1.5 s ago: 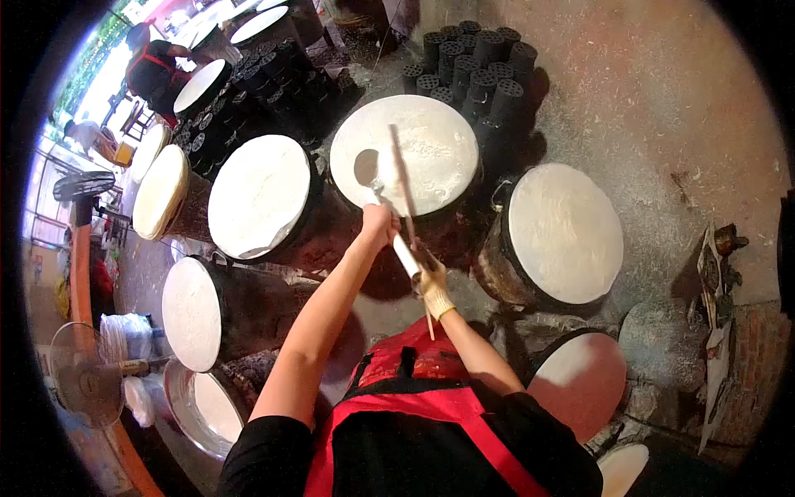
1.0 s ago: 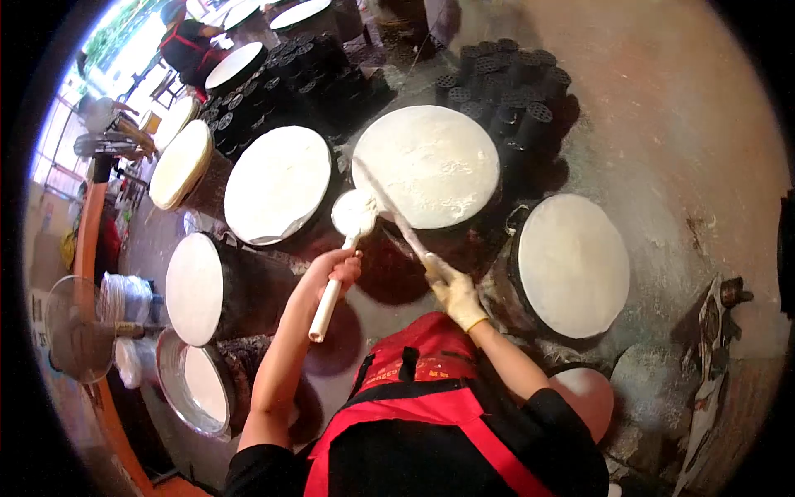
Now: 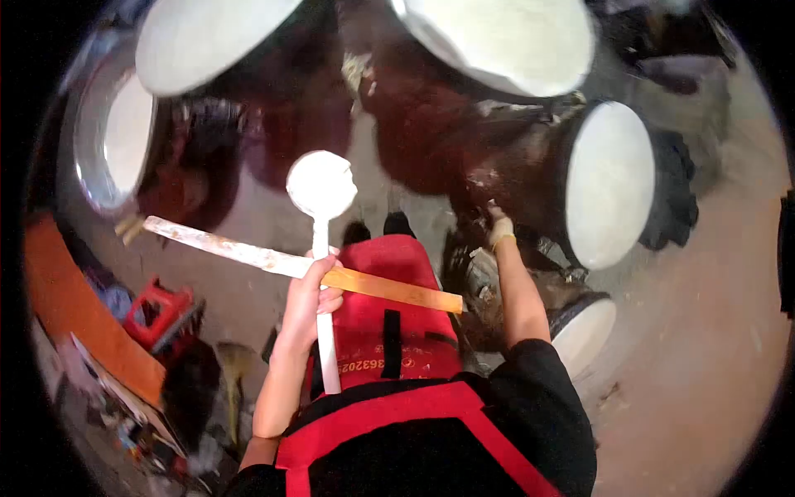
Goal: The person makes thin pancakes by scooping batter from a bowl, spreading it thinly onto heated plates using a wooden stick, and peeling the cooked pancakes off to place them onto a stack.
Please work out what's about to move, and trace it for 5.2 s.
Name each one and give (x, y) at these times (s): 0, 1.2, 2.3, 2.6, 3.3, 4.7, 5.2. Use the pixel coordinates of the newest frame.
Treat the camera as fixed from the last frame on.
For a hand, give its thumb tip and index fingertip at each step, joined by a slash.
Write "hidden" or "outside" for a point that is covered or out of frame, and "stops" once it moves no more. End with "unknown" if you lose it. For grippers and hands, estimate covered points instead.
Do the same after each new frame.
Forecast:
metal ladle with white handle: (322, 258) (293, 265) (116, 111) hidden hidden hidden (223, 10)
flat wooden spreading stick: (304, 267) (232, 254) hidden hidden hidden (597, 47) outside
left hand: (331, 261)/(334, 258) (303, 253)/(306, 262) (125, 87)/(140, 76) unknown
right hand: (489, 205)/(485, 202) (344, 312)/(314, 254) unknown

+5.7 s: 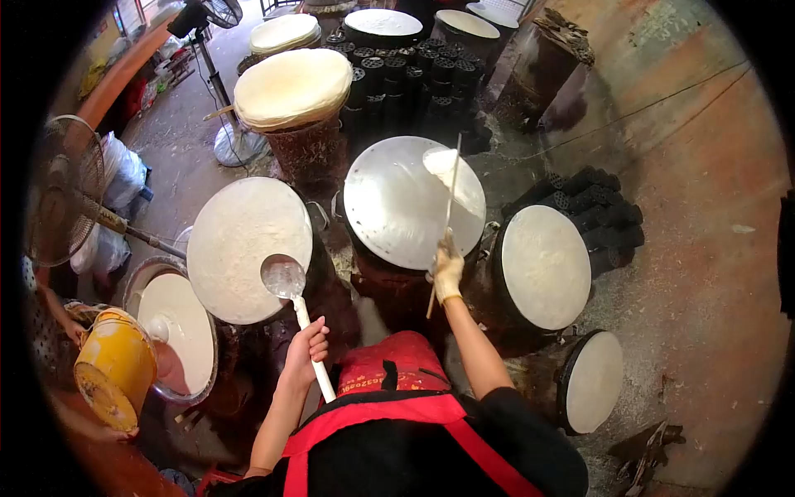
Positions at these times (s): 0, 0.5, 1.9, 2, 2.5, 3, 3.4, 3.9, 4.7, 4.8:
metal ladle with white handle: (304, 323) (331, 343) (371, 381) (368, 379) (327, 345) (253, 400) (246, 400) (289, 378) (366, 358) (369, 359)
flat wooden spreading stick: (446, 226) (477, 221) (434, 205) (438, 232) (428, 263) (336, 214) (365, 261) (368, 263) (469, 280) (472, 277)
left hand: (319, 319)/(322, 331) (344, 330)/(348, 334) (386, 369)/(376, 362) (383, 367)/(372, 358) (347, 345)/(342, 329) (273, 404)/(267, 386) (264, 402)/(259, 383) (311, 384)/(307, 365) (390, 360)/(380, 344) (393, 361)/(382, 344)
right hand: (446, 240)/(439, 238) (479, 237)/(475, 235) (469, 224)/(456, 218) (482, 252)/(469, 243) (457, 308)/(451, 295) (330, 237)/(335, 226) (356, 281)/(366, 273) (376, 287)/(371, 275) (482, 303)/(470, 294) (481, 296)/(469, 288)

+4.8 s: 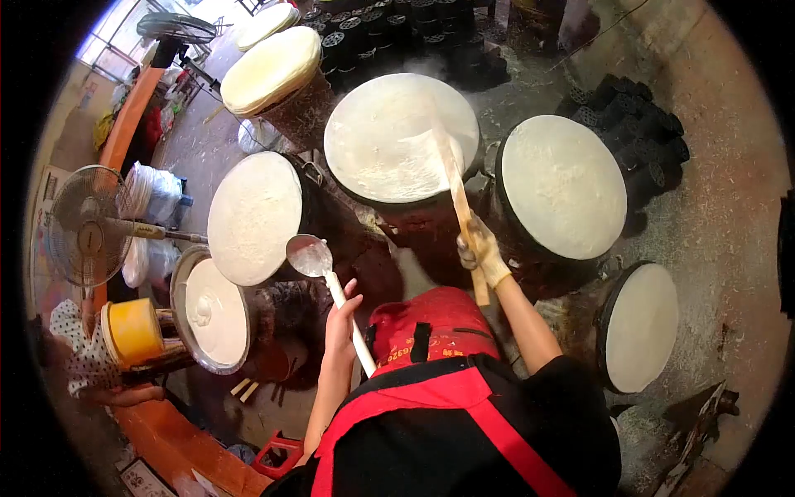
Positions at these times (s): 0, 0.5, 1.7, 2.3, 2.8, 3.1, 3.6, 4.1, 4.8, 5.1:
metal ladle with white handle: (338, 298) (321, 293) (316, 282) (350, 201) (307, 216) (279, 283) (271, 297) (261, 267) (309, 252) (320, 271)
flat wooden spreading stick: (458, 201) (468, 163) (406, 184) (441, 196) (422, 199) (398, 212) (475, 182) (474, 174) (477, 281) (460, 428)
left hand: (359, 298)/(356, 283) (340, 291)/(339, 278) (326, 283)/(326, 285) (357, 197)/(357, 194) (317, 202)/(315, 207) (288, 275)/(285, 281) (278, 290)/(277, 293) (265, 259)/(271, 258) (322, 245)/(318, 251) (325, 268)/(327, 278)
right hand: (469, 221)/(459, 215) (474, 180)/(466, 180) (423, 222)/(427, 206) (447, 247)/(453, 232) (430, 238)/(437, 222) (403, 266)/(417, 249) (455, 205)/(453, 216) (443, 197)/(451, 198) (441, 326)/(446, 330) (399, 448)/(416, 462)

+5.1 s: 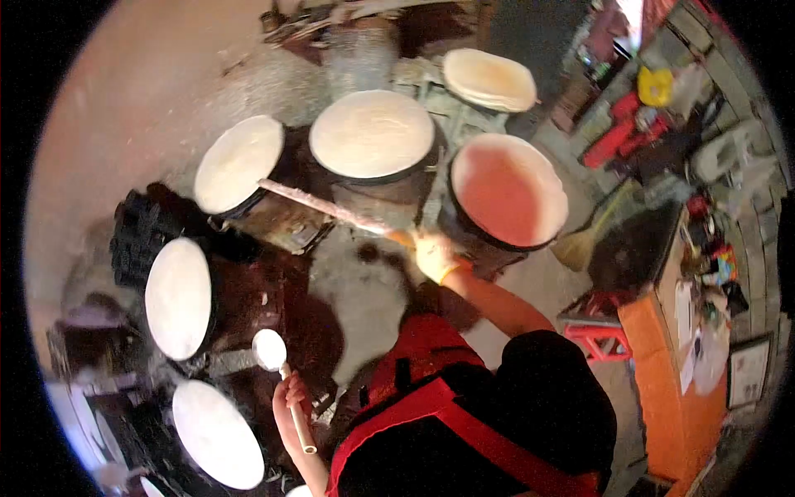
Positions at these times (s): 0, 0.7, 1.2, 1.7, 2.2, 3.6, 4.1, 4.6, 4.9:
metal ladle with white handle: (289, 385) (268, 387) (264, 349) (268, 303) (273, 252) outside outside outside hidden
flat wooden spreading stick: (354, 219) (406, 245) (398, 254) (472, 263) (684, 77) outside outside outside hidden
thin round pancake with browned center: (508, 190) (508, 190) (509, 307) (547, 321) (597, 155) (512, 121) stops
left hand: (284, 381)/(291, 377) (264, 378)/(270, 374) (269, 344)/(277, 337) (276, 297)/(290, 290) (279, 254)/(290, 245) outside outside outside unknown
right hand: (413, 249)/(414, 227) (484, 313)/(487, 304) (425, 311)/(455, 286) (531, 345)/(544, 342) (653, 57)/(666, 72) outside outside outside outside

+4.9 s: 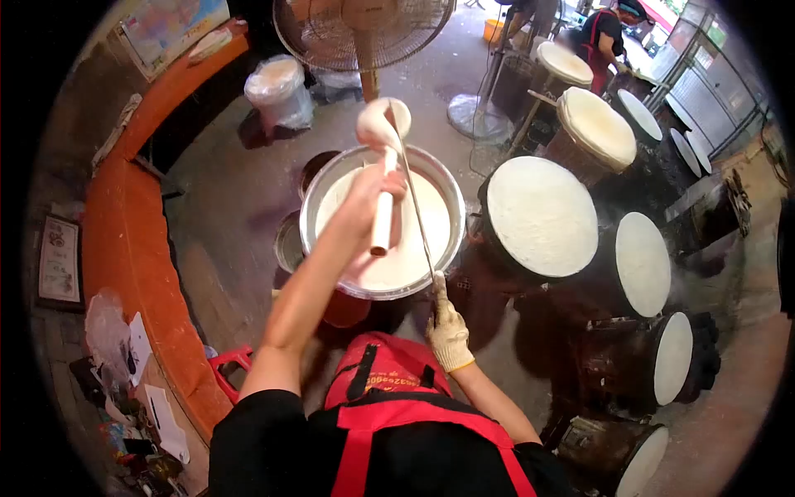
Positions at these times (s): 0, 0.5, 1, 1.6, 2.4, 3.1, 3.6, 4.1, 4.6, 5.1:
metal ladle with white handle: (388, 174) (298, 55) (350, 240) outside outside outside outside outside (425, 475) (402, 495)
flat wooden spreading stick: (422, 230) (412, 131) (456, 322) outside outside outside outside outside outside outside
left hand: (386, 158)/(396, 166) (309, 42)/(304, 65) (355, 240)/(349, 249) outside outside outside outside outside (421, 480)/(418, 480) outside/(394, 496)
right hand: (434, 319)/(444, 279) (417, 256)/(437, 223) (381, 380)/(411, 378) outside outside outside outside outside outside outside

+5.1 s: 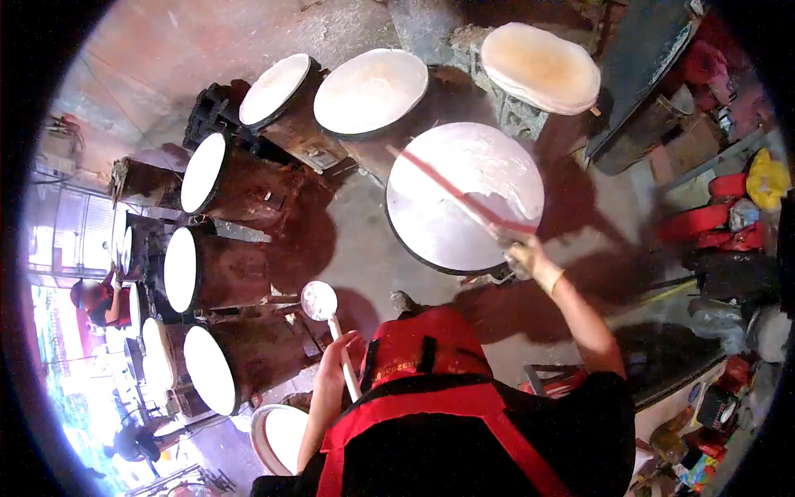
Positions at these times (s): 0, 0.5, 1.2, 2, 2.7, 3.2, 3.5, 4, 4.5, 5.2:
metal ladle with white handle: (337, 335) (334, 325) (269, 315) (282, 321) (349, 323) (345, 315) (354, 313) (362, 316) (424, 266) (289, 278)
flat wooden spreading stick: (466, 209) (503, 242) (371, 195) (395, 249) (482, 262) (507, 260) (481, 252) (497, 249) (458, 280) (475, 298)
left hand: (346, 337)/(354, 332) (342, 327)/(350, 324) (276, 322)/(285, 321) (289, 327)/(299, 327) (353, 331)/(365, 329) (355, 327)/(363, 327) (356, 321)/(364, 321) (364, 323)/(370, 323) (428, 260)/(431, 261) (294, 279)/(290, 280)
right hand: (507, 251)/(495, 226) (510, 286)/(508, 270) (358, 212)/(374, 202) (391, 261)/(393, 254) (488, 312)/(489, 294) (496, 277)/(506, 263) (474, 287)/(482, 273) (490, 282)/(495, 268) (457, 311)/(462, 300) (441, 338)/(451, 331)

